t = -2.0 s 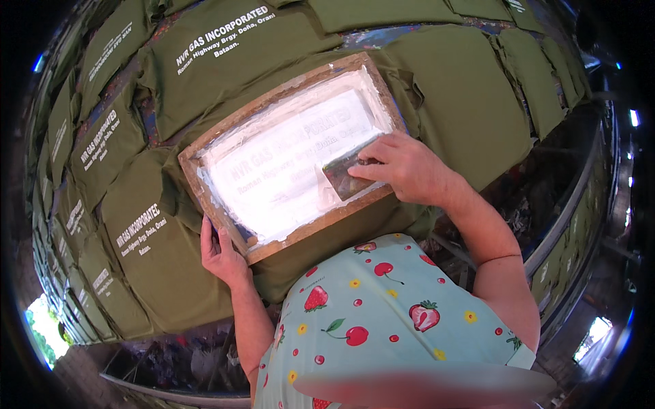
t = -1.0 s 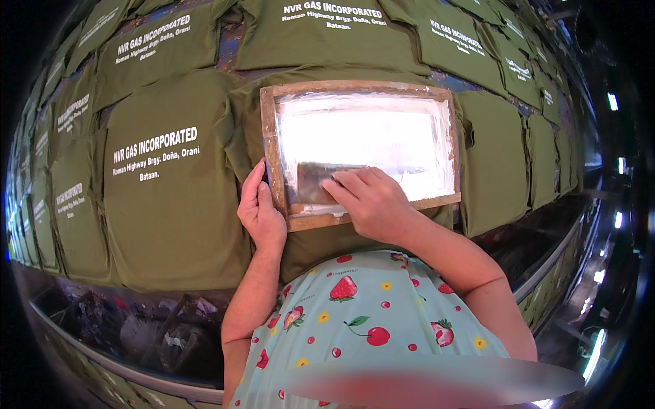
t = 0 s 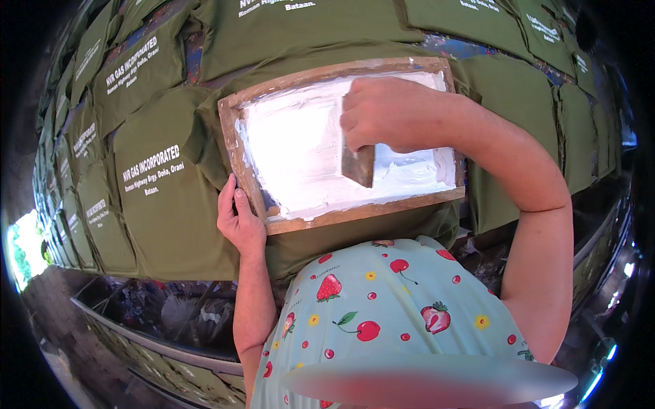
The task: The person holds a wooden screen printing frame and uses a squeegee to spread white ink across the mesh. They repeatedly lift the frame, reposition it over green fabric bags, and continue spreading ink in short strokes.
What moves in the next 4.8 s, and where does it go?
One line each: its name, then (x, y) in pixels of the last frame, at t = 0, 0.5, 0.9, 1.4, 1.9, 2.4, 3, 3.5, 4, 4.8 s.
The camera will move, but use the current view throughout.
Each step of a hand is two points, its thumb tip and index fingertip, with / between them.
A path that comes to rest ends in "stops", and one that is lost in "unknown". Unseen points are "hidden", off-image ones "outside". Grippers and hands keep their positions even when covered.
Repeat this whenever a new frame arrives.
wooden screen printing frame: (343, 143) (335, 136) (343, 132) (346, 134) (339, 138) (340, 153) (340, 148) (345, 148) (491, 248) (527, 220)
paint-stained flat squeegee: (358, 155) (409, 170) (404, 196) (411, 204) (411, 201) (408, 199) (407, 202) (406, 203) (486, 295) (519, 270)
left hand: (237, 190)/(233, 176) (233, 188)/(227, 173) (237, 176)/(233, 160) (243, 170)/(238, 154) (246, 180)/(235, 172) (243, 192)/(231, 184) (241, 200)/(224, 193) (245, 184)/(229, 174) (424, 244)/(428, 211) (490, 217)/(489, 188)
right hand: (376, 133)/(371, 141) (434, 174)/(420, 169) (420, 204)/(409, 193) (484, 184)/(480, 161) (415, 13)/(375, 26) outside/(339, 24) outside (490, 163)/(468, 138) (528, 313)/(529, 291) (558, 269)/(554, 253)

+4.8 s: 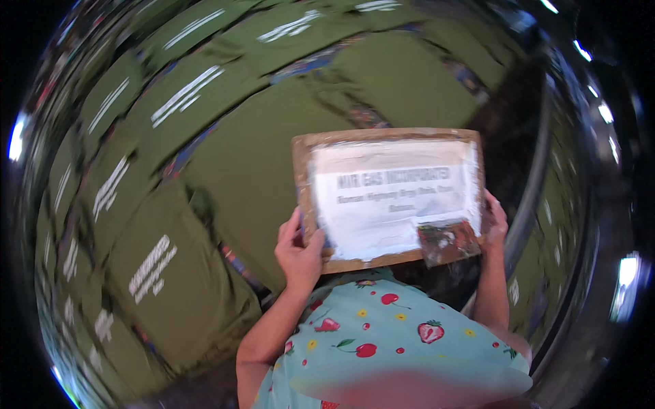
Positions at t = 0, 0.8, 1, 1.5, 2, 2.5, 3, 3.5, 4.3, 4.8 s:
wooden screen printing frame: (391, 196) (289, 172) (281, 175) (291, 163) (289, 161) (288, 162) (290, 164) (299, 159) (284, 163) (286, 164)
paint-stained flat squeegee: (448, 242) (361, 183) (359, 184) (363, 169) (360, 169) (359, 169) (360, 169) (364, 165) (348, 175) (351, 172)
left hand: (321, 231)/(302, 207) (243, 254)/(218, 240) (237, 273)/(210, 259) (245, 247)/(218, 234) (247, 242)/(221, 230) (246, 241)/(220, 228) (238, 243)/(218, 230) (200, 299)/(186, 288) (226, 244)/(204, 235) (241, 239)/(214, 228)
right hand: (498, 205)/(483, 192) (391, 129)/(375, 118) (382, 131)/(366, 120) (390, 118)/(373, 112) (388, 118)/(371, 110) (388, 120)/(371, 111) (388, 117)/(373, 111) (389, 105)/(374, 104) (439, 129)/(432, 118) (381, 164)/(364, 158)

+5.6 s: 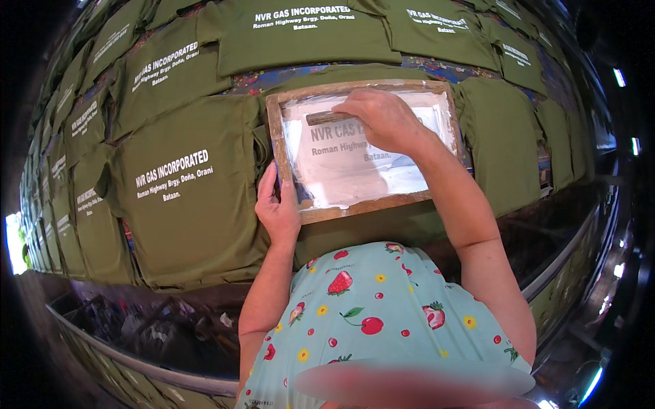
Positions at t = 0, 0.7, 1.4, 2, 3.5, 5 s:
paint-stained flat squeegee: (338, 117) (378, 111) (407, 112) (412, 173) (312, 116) (424, 189)
left hand: (286, 182)/(275, 164) (281, 187)/(268, 168) (274, 191)/(260, 174) (274, 186)/(259, 169) (281, 177)/(267, 157) (275, 176)/(261, 163)
right hand: (364, 117)/(342, 110) (409, 121)/(390, 113) (438, 117)/(424, 109) (442, 176)/(432, 166) (347, 115)/(327, 114) (449, 174)/(443, 153)

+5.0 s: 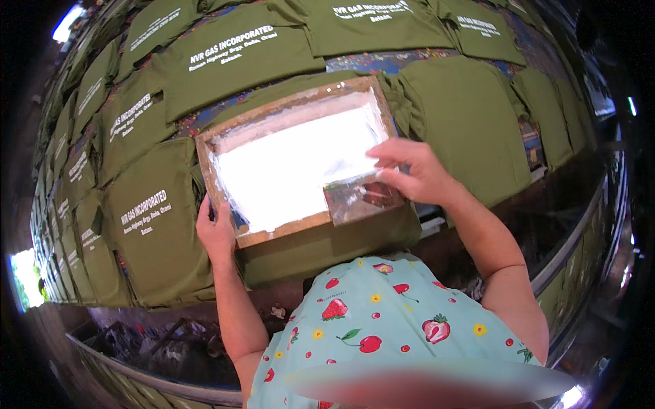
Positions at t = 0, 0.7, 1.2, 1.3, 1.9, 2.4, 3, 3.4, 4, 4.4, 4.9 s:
wooden screen printing frame: (299, 160) (303, 176) (305, 178) (304, 177) (301, 161) (300, 160) (300, 161) (300, 160) (303, 152) (316, 157) (439, 168)
paint-stained flat squeegee: (362, 198) (368, 216) (370, 219) (369, 217) (370, 201) (369, 198) (371, 200) (367, 202) (356, 199) (377, 206) (501, 202)
left hand: (222, 205)/(213, 193) (222, 215)/(211, 209) (220, 224)/(205, 216) (220, 225)/(205, 217) (222, 209)/(210, 200) (225, 206)/(211, 198) (226, 209)/(211, 200) (222, 213)/(206, 206) (205, 215)/(194, 209) (226, 215)/(213, 206) (365, 219)/(350, 194)
right hand: (379, 180)/(370, 157) (317, 47)/(298, 70) (322, 50)/(300, 70) (325, 44)/(301, 64) (345, 175)/(326, 135) (346, 164)/(329, 131) (348, 157)/(334, 124) (420, 163)/(416, 151) (407, 170)/(402, 149) (430, 166)/(421, 152) (529, 157)/(521, 152)

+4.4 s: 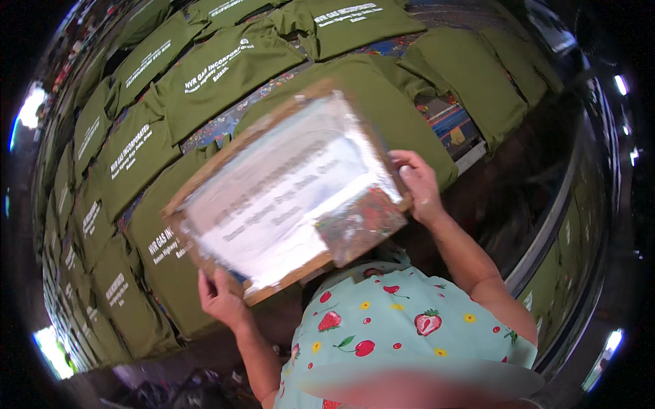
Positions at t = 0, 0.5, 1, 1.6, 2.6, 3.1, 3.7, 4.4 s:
wooden screen printing frame: (287, 194) (413, 168) (430, 169) (439, 172) (440, 177) (449, 173) (316, 161) (292, 152)
paint-stained flat squeegee: (360, 225) (485, 178) (497, 172) (505, 185) (505, 192) (506, 195) (389, 174) (357, 160)
left hand: (217, 272)/(203, 267) (352, 242)/(331, 222) (272, 209)/(266, 193) (191, 161)/(187, 151) (328, 96)/(298, 76) (372, 215)/(368, 179) (265, 222)/(243, 213) (244, 216)/(225, 206)
right hand: (401, 169)/(389, 158) (499, 125)/(490, 123) (503, 119)/(494, 117) (513, 131)/(505, 129) (516, 140)/(508, 138) (521, 147)/(514, 143) (415, 122)/(408, 121) (384, 120)/(376, 112)

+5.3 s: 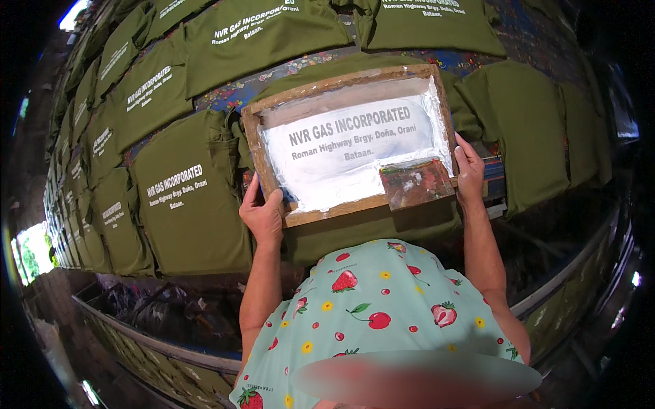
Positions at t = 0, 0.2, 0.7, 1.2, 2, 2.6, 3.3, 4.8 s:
paint-stained flat squeegee: (417, 183) (417, 182) (416, 183) (417, 184) (409, 185) (413, 185) (419, 138) (437, 116)
left hand: (278, 190)/(260, 170) (277, 189)/(259, 169) (277, 188)/(259, 166) (278, 189)/(261, 168) (268, 193)/(251, 172) (268, 190)/(252, 169) (278, 181)/(262, 158) (285, 170)/(273, 154)
right hand: (457, 147)/(452, 134) (456, 146)/(452, 133) (454, 147)/(451, 134) (457, 148)/(453, 135) (450, 150)/(447, 138) (478, 163)/(477, 144) (440, 155)/(433, 139) (429, 134)/(435, 131)

